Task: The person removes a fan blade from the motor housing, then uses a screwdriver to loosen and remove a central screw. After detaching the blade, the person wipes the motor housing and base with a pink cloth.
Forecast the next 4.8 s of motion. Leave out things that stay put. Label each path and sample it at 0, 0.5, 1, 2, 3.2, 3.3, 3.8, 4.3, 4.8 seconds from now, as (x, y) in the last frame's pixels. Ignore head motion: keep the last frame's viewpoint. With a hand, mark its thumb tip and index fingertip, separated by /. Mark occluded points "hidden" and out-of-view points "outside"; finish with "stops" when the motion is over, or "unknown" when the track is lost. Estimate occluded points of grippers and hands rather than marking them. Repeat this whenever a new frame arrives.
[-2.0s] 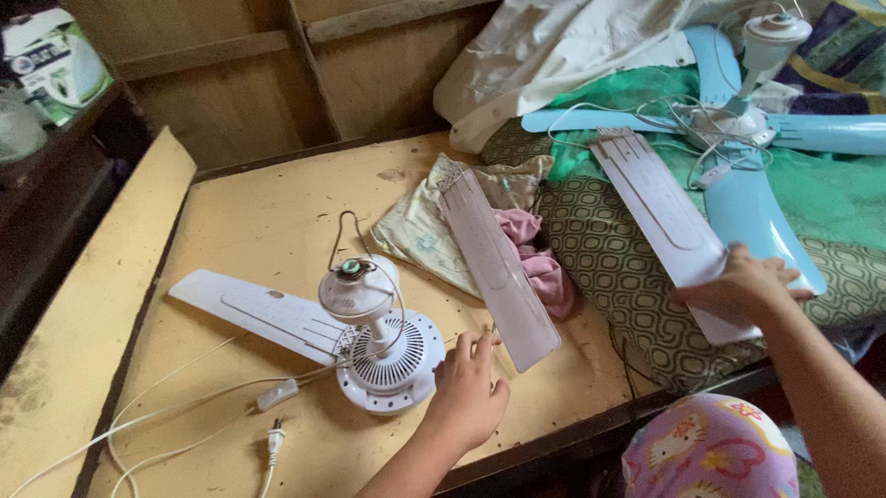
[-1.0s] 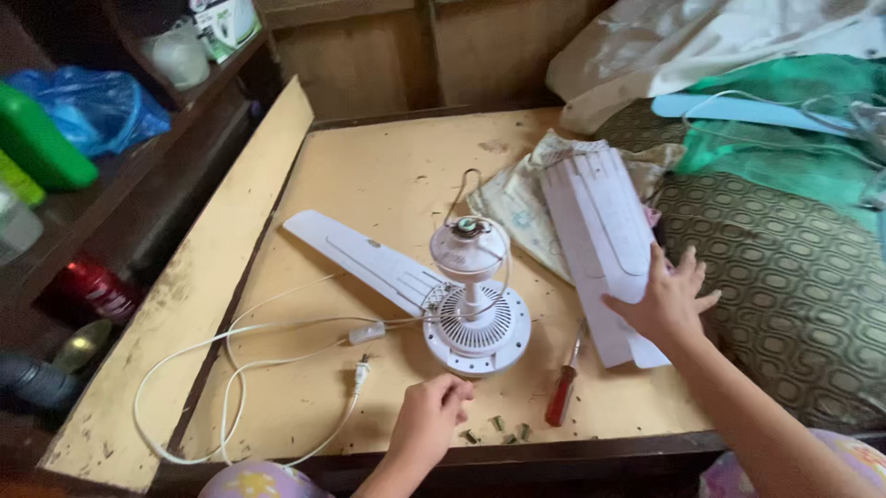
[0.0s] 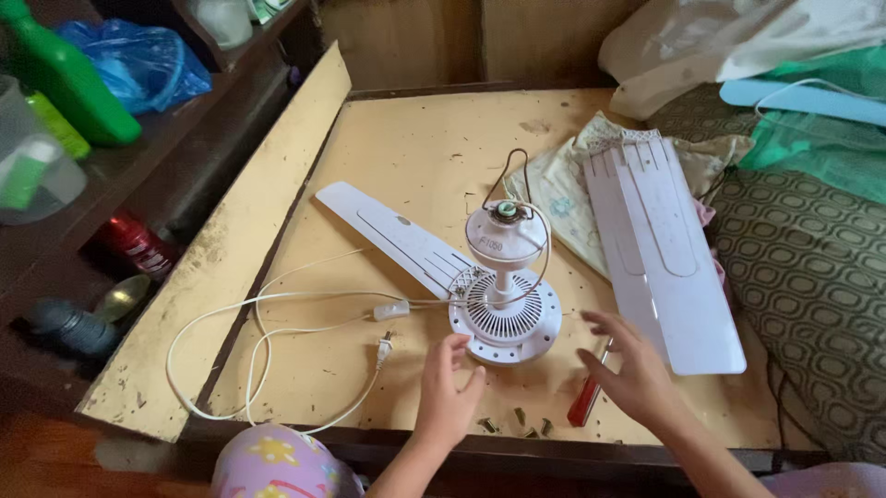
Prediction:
white ceiling fan with one blade and cord: (500, 302) (489, 308) (540, 276) (538, 282) (495, 297) (494, 295) (506, 297) (498, 296) (494, 298)
left hand: (482, 368)/(466, 339) (428, 330)/(418, 315) (391, 316)/(369, 283) (337, 330)/(317, 348) (409, 360)/(404, 375) (435, 326)/(427, 349) (463, 323)/(461, 336) (469, 323)/(463, 342) (502, 320)/(515, 284)
right hand: (580, 357)/(585, 315) (463, 259)/(523, 236) (536, 234)/(549, 198) (578, 229)/(570, 190) (537, 303)/(559, 257) (565, 306)/(593, 264) (644, 340)/(658, 345) (600, 349)/(598, 339) (534, 300)/(486, 307)

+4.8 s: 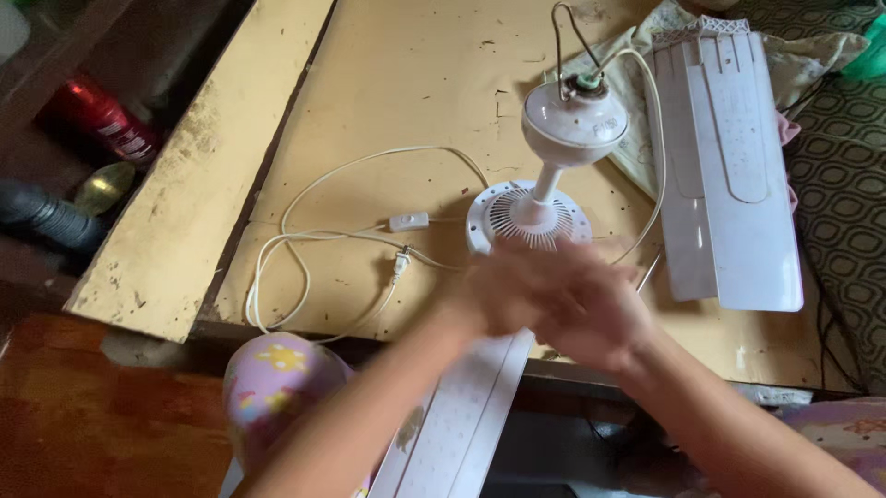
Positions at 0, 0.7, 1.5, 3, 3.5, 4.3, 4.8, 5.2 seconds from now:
red-handled screwdriver: (647, 274) (614, 309) (708, 224) (592, 209) (584, 224) (589, 242) (580, 236) (566, 238)
left hand: (533, 249)/(554, 206) (464, 177)/(489, 191) (520, 252)/(528, 241) (548, 258)/(555, 241) (552, 256)/(559, 252) (556, 267)/(567, 255) (545, 256)/(562, 243) (554, 258)/(565, 246)
right hand: (578, 228)/(515, 233) (621, 314)/(613, 295) (718, 230)/(708, 215) (579, 210)/(602, 155) (595, 196)/(572, 165) (652, 188)/(597, 240) (618, 174)/(591, 213) (577, 176)/(585, 219)

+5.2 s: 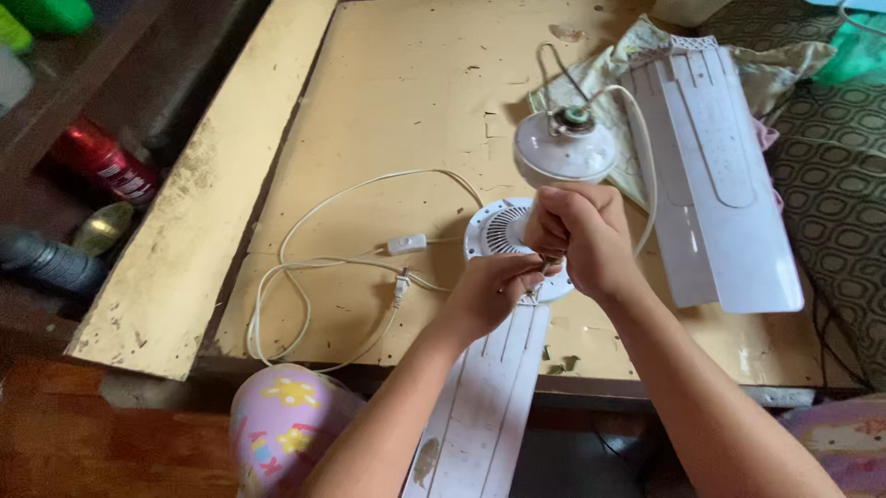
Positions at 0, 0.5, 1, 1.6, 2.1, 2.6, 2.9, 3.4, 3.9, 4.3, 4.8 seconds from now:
red-handled screwdriver: (550, 257) (552, 213) (596, 235) (584, 233) (583, 232) (575, 232) (571, 231) (553, 226) (558, 225) (548, 230) (563, 236)
right hand: (555, 198)/(565, 238) (519, 206)/(534, 191) (596, 240)/(597, 179) (558, 241)/(563, 202) (565, 236)/(568, 186) (545, 240)/(552, 203) (540, 236)/(546, 185) (537, 247)/(547, 196) (551, 244)/(550, 189) (559, 244)/(542, 191) (570, 241)/(563, 193)

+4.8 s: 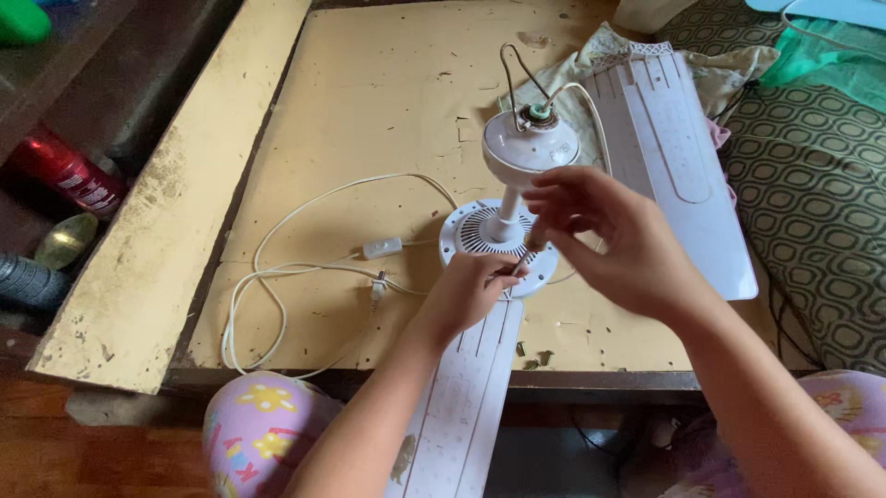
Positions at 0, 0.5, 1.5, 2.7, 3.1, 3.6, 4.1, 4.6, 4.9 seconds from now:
red-handled screwdriver: (537, 235) (542, 232) (543, 231) (756, 222) (623, 246) (600, 262) (612, 267) (807, 214) (549, 231)
left hand: (520, 280)/(521, 267) (517, 283)/(528, 264) (522, 282)/(533, 263) (492, 285)/(510, 266) (516, 286)/(507, 278) (554, 344)/(552, 338) (541, 337)/(553, 336) (445, 263)/(450, 246) (454, 274)/(465, 240)
right hand: (544, 240)/(536, 193) (536, 238)/(550, 188) (536, 242)/(529, 181) (800, 244)/(777, 240) (638, 262)/(648, 269) (612, 296)/(620, 277) (619, 281)/(629, 269) (820, 220)/(822, 214) (564, 222)/(572, 183)

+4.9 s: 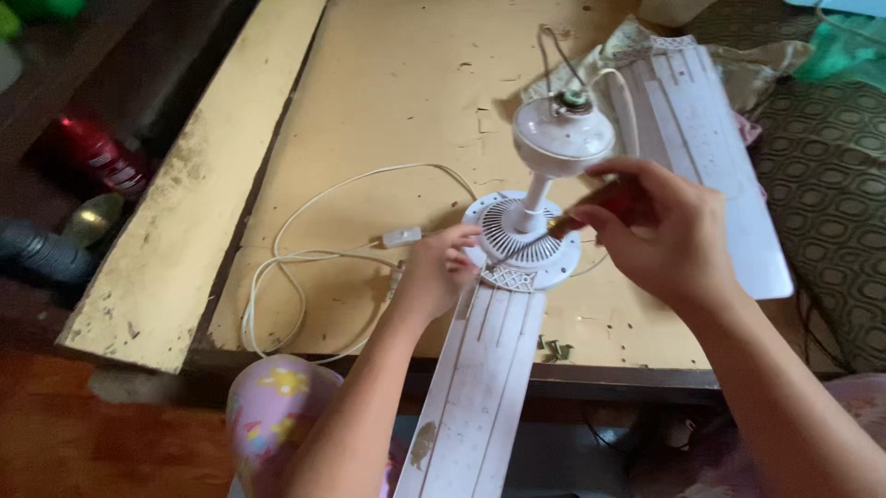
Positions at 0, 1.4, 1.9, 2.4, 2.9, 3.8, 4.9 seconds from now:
white ceiling fan with one blade and cord: (521, 230) (502, 251) (516, 248) (508, 251) (509, 251) (488, 240) (507, 263)
red-handled screwdriver: (570, 221) (494, 208) (507, 232) (498, 211) (482, 216) (490, 234) (476, 241)
left hand: (470, 264)/(481, 230) (495, 248)/(498, 235) (503, 261)/(510, 242) (493, 248)/(499, 238) (496, 254)/(495, 247) (492, 250)/(501, 234) (495, 254)/(492, 252)
right hand: (586, 212)/(596, 173) (479, 181)/(487, 154) (520, 151)/(529, 197) (501, 136)/(495, 157) (482, 137)/(466, 147) (503, 146)/(495, 163) (439, 165)/(447, 196)

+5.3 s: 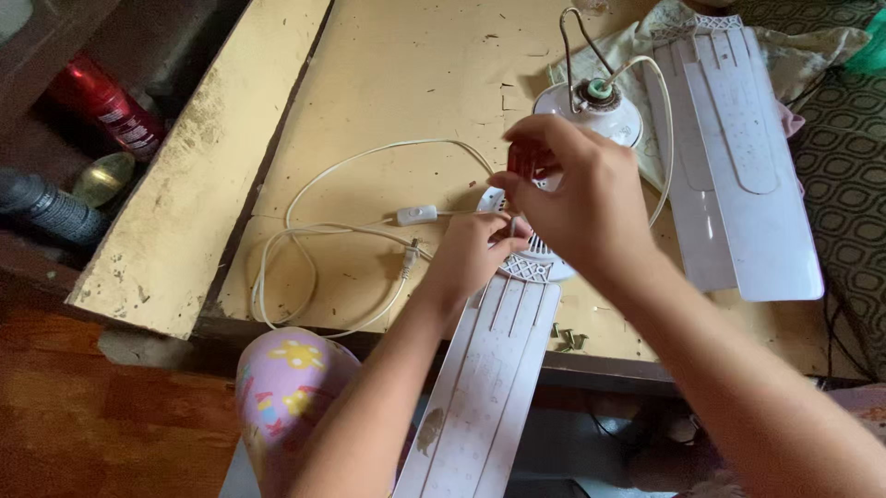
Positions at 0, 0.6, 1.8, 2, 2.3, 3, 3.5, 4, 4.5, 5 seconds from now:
red-handled screwdriver: (521, 177) (527, 188) (509, 191) (516, 184) (532, 200) (518, 182) (515, 180) (515, 185) (526, 186) (526, 188)
left hand: (523, 242)/(523, 233) (524, 240)/(507, 231) (521, 242)/(525, 222) (513, 237)/(511, 225) (534, 248)/(539, 224) (514, 237)/(509, 225) (515, 229)/(517, 218) (518, 239)/(513, 230) (523, 240)/(519, 223) (526, 240)/(521, 221)
right hand: (502, 169)/(510, 139) (517, 164)/(512, 137) (509, 170)/(500, 128) (515, 177)/(495, 133) (504, 173)/(496, 139) (509, 190)/(503, 135) (503, 191)/(501, 131) (495, 197)/(503, 124) (505, 201)/(512, 154) (495, 201)/(514, 153)

